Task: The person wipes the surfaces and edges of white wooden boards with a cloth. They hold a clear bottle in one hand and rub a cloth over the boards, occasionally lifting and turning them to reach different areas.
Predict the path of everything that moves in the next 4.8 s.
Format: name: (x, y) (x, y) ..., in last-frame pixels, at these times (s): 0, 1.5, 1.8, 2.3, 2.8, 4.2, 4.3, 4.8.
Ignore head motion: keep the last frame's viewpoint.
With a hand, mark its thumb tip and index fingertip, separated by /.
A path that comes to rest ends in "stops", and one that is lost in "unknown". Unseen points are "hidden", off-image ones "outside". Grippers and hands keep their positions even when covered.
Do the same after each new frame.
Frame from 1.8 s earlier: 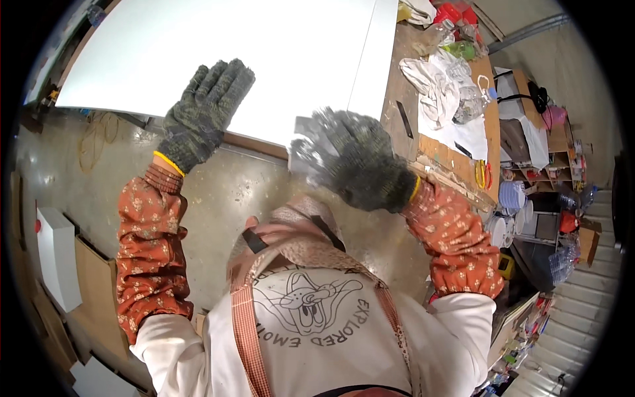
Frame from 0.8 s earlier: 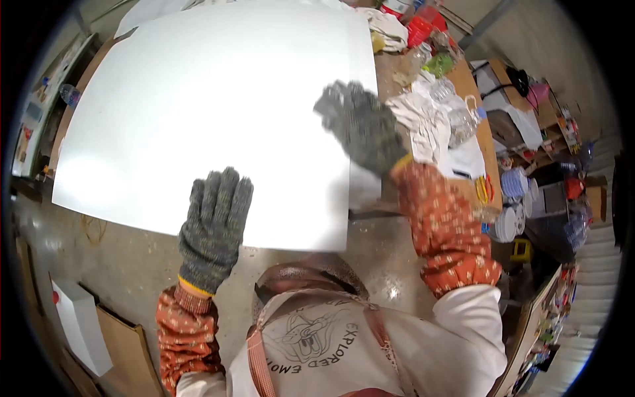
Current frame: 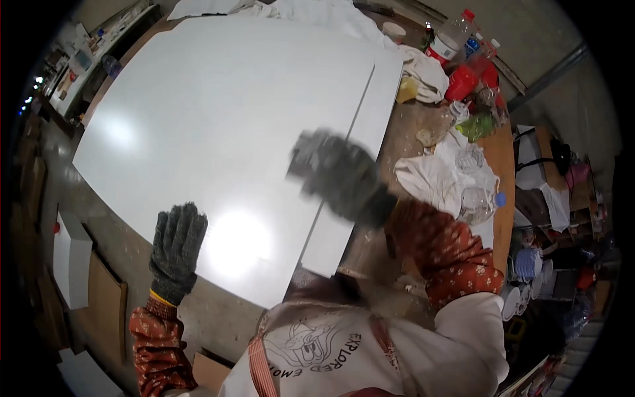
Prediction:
gray sanding block: (302, 159) (288, 174) (261, 273) (323, 185) hidden hidden hidden (97, 194)
left hand: (188, 239)/(200, 215) (191, 231)/(204, 204) (198, 226)/(211, 201) (211, 231)/(216, 207) (178, 226)/(183, 203) (104, 180)/(100, 161) (104, 182)/(100, 162) (110, 196)/(94, 181)
right hand: (306, 181)/(298, 157) (293, 212)/(285, 192) (257, 318)/(251, 300) (307, 220)/(311, 198) (378, 50)/(382, 52) (205, 29)/(211, 26) (169, 37)/(177, 34) (79, 181)/(80, 179)

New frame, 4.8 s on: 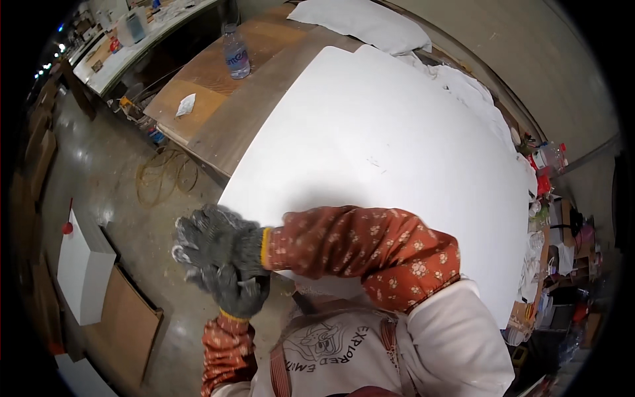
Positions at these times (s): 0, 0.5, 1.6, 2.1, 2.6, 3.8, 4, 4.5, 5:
gray sanding block: (189, 243) (212, 203) (535, 275) (510, 302) stops
crumpled white cloth: (530, 270) (530, 270) (530, 270) (524, 261) (517, 273) (513, 280) (495, 259) (469, 234) (493, 221)
clear plastic bottle with white cap: (542, 233) (542, 233) (542, 233) (542, 233) (542, 233) (375, 171) (335, 151) (414, 192) (414, 142)
left hand: (264, 271)/(251, 257) (241, 309)/(216, 318) (433, 287)/(463, 296) (447, 296)/(472, 283) (493, 283)/(515, 251) (416, 197)/(402, 176) (369, 182)/(365, 146) (469, 237)/(475, 216) (466, 180)/(469, 159)
right hand: (193, 245)/(191, 239) (230, 219)/(222, 207) (519, 283)/(529, 273) (529, 267)/(533, 261) (519, 275)/(530, 253) (497, 282)/(526, 224) (475, 289)/(495, 241) (464, 222)/(484, 194) (474, 217)/(491, 184)

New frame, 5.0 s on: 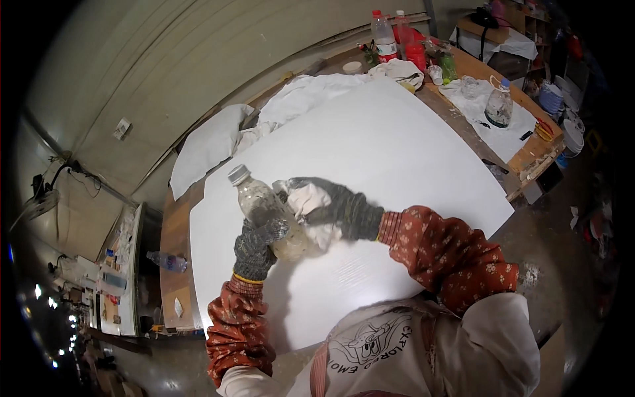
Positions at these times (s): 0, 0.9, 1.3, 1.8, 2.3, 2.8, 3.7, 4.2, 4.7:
crumpled white cloth: (313, 210) (333, 173) (325, 135) (358, 96) hidden hidden (349, 131) (346, 128) (340, 128)
clear plastic bottle with white cap: (266, 210) (277, 176) (282, 165) (213, 227) (194, 274) (197, 292) (264, 175) (279, 146) (259, 187)
left hand: (266, 219)/(266, 196) (278, 176)/(279, 153) (299, 176)/(277, 163) (231, 228)/(214, 221) (203, 286)/(191, 279) (210, 303)/(197, 294) (263, 182)/(255, 172) (279, 152)/(272, 140) (258, 205)/(247, 192)
right hand: (305, 224)/(290, 188) (337, 144)/(322, 150) (325, 119)/(329, 108) (338, 106)/(345, 106) (304, 130)/(310, 128) (302, 150)/(300, 146) (349, 116)/(350, 108) (345, 114)/(347, 110) (331, 118)/(334, 112)

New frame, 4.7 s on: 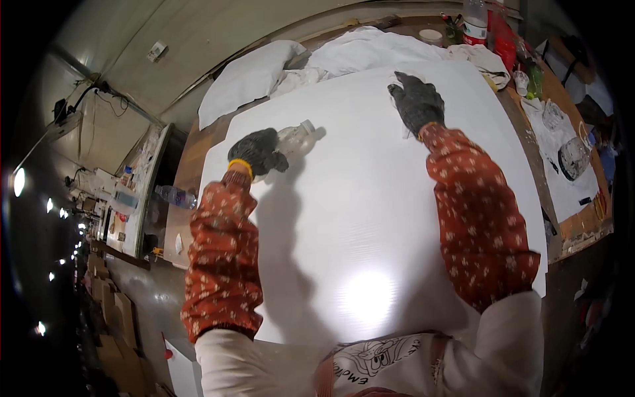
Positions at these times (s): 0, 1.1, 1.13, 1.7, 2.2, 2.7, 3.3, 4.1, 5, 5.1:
crumpled white cloth: (402, 103) (311, 141) (315, 134) (429, 107) (404, 95) (345, 94) (348, 155) (359, 162) (257, 185) (262, 159)
clear plastic bottle with white cap: (288, 142) (210, 228) (213, 223) (299, 125) (268, 144) (205, 249) (228, 201) (237, 198) (197, 250) (195, 255)
left hand: (280, 168)/(271, 148) (223, 250)/(210, 229) (224, 246)/(210, 225) (290, 136)/(288, 120) (274, 166)/(258, 142) (185, 239)/(190, 235) (214, 212)/(218, 197) (220, 205)/(228, 190) (205, 269)/(189, 243) (205, 272)/(188, 248)
right hand: (394, 87)/(399, 80) (322, 147)/(322, 137) (317, 155)/(316, 144) (424, 114)/(428, 100) (391, 104)/(395, 91) (329, 111)/(331, 103) (339, 179)/(341, 160) (353, 191)/(355, 172) (262, 208)/(256, 195) (268, 190)/(263, 178)

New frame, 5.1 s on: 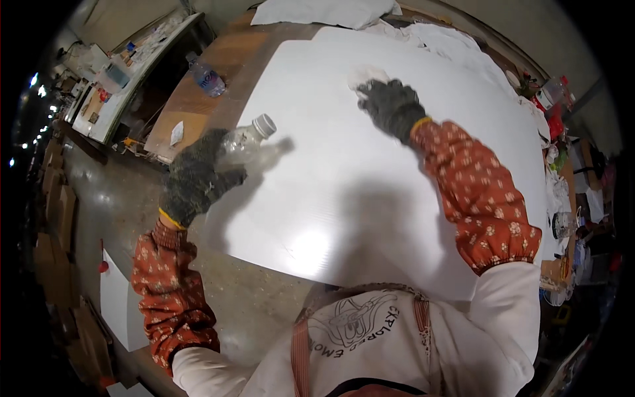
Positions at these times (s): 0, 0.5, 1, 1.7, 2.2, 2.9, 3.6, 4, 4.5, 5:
crumpled white cloth: (369, 81) (345, 89) (398, 115) (357, 86) (399, 53) (429, 110) (457, 179) (459, 181) (461, 178) (400, 128)
clear plastic bottle with white cap: (236, 149) (205, 176) (203, 175) (204, 169) (176, 205) (191, 182) (293, 136) (315, 132) (273, 122) (242, 146)
left hand: (241, 177)/(228, 135) (219, 201)/(196, 158) (214, 205)/(192, 164) (214, 195)/(194, 156) (187, 230)/(166, 199) (195, 210)/(181, 173) (273, 136)/(287, 116) (292, 131)/(305, 112) (263, 146)/(261, 107) (250, 172)/(243, 135)
right hand: (358, 114)/(355, 100) (331, 120)/(326, 108) (379, 153)/(375, 134) (357, 119)/(353, 108) (385, 54)/(388, 52) (404, 134)/(406, 123) (463, 196)/(466, 181) (461, 199)/(467, 187) (461, 191)/(462, 185) (405, 142)/(407, 136)

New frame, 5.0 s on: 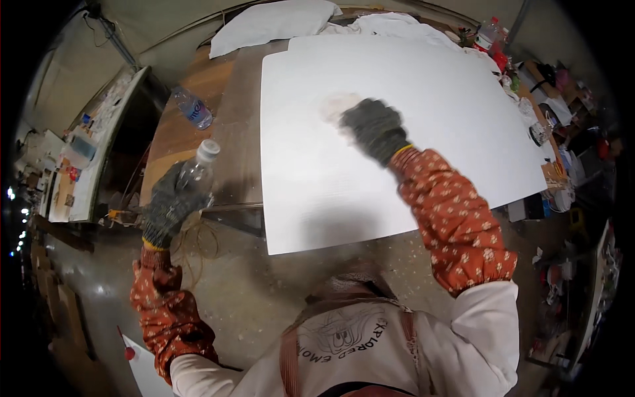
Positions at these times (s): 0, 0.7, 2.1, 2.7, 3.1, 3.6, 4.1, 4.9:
crumpled white cloth: (341, 109) (348, 114) (391, 158) (395, 160) (382, 166) (261, 136) (270, 207) (325, 146)
clear plastic bottle with white cap: (196, 177) (188, 231) (231, 132) (252, 202) (247, 180) (205, 178) (196, 190) (216, 191)
left hand: (210, 197)/(196, 167) (202, 253)/(183, 220) (222, 139)/(230, 115) (232, 200)/(247, 181) (234, 188)/(241, 161) (216, 194)/(199, 165) (207, 205)/(195, 177) (233, 211)/(206, 188)
right hand: (351, 120)/(352, 114) (369, 128)/(370, 124) (398, 179)/(400, 166) (397, 179)/(402, 161) (385, 187)/(382, 176) (279, 142)/(272, 140) (289, 207)/(284, 198) (335, 156)/(338, 141)

